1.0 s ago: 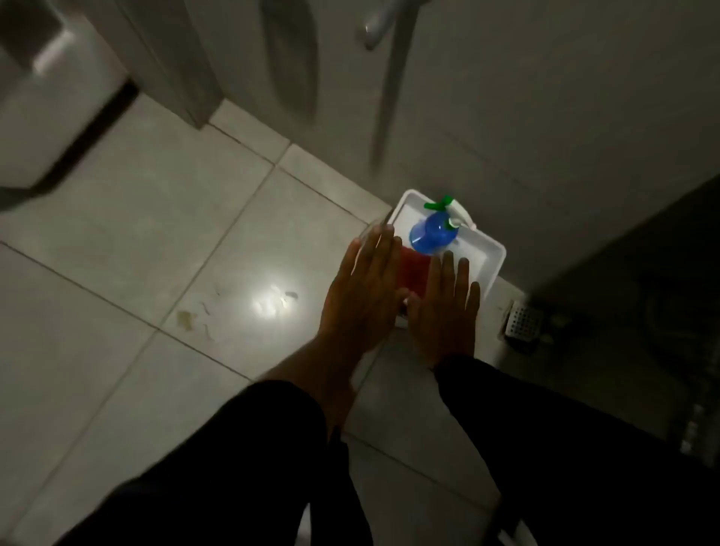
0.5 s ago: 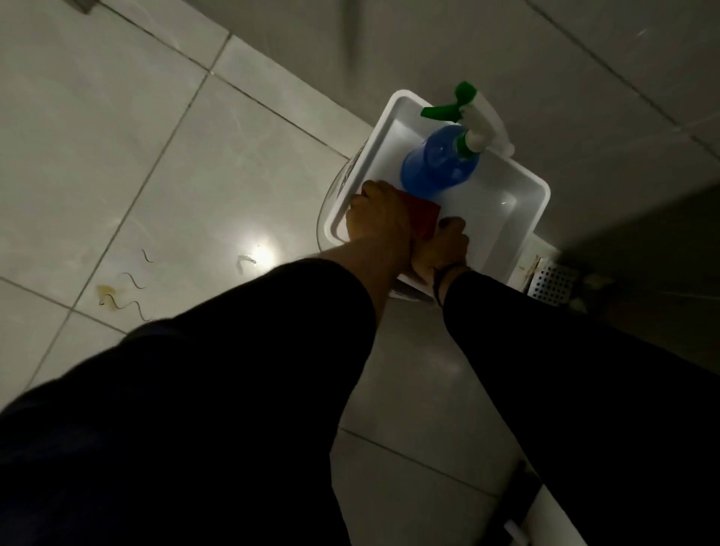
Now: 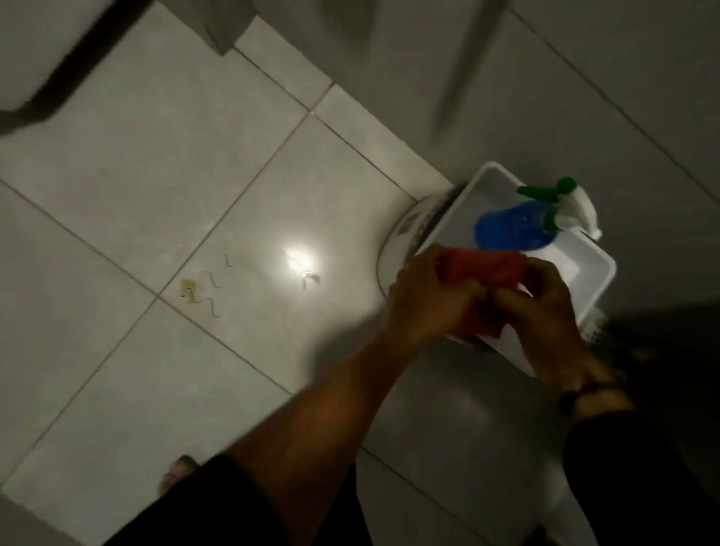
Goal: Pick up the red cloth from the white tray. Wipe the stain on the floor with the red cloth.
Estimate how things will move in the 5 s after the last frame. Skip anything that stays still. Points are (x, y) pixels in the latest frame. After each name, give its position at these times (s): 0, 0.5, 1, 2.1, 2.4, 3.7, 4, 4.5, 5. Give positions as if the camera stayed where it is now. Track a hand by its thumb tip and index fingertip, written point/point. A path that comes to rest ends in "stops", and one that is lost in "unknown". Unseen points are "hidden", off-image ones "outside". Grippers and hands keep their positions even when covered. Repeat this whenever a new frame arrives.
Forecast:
red cloth: (481, 284) (225, 350) (187, 245) (223, 321) (203, 262) (206, 264) (251, 299) (191, 339) (218, 250)
left hand: (479, 281)/(473, 257) (201, 314)/(221, 326) (152, 330)/(127, 322) (164, 335)/(136, 321) stops
right hand: (482, 292)/(506, 260) (206, 381)/(216, 314) (194, 259)/(191, 225) (221, 328)/(221, 302) (205, 277)/(201, 246) (202, 290)/(195, 257) (248, 312)/(245, 282) (183, 354)/(169, 334) (209, 260)/(220, 230)

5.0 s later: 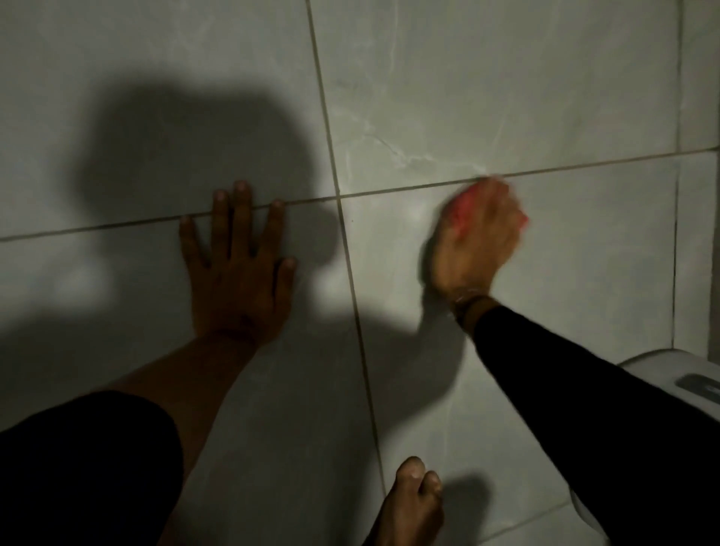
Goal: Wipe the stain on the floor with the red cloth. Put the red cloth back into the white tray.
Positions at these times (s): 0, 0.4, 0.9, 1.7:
red cloth: (481, 214) (490, 306) (402, 502) outside
left hand: (284, 258)/(266, 201) (285, 258)/(270, 202) (371, 369)/(350, 335) outside
right hand: (458, 216)/(497, 188) (457, 317)/(498, 284) (493, 504)/(445, 445) outside

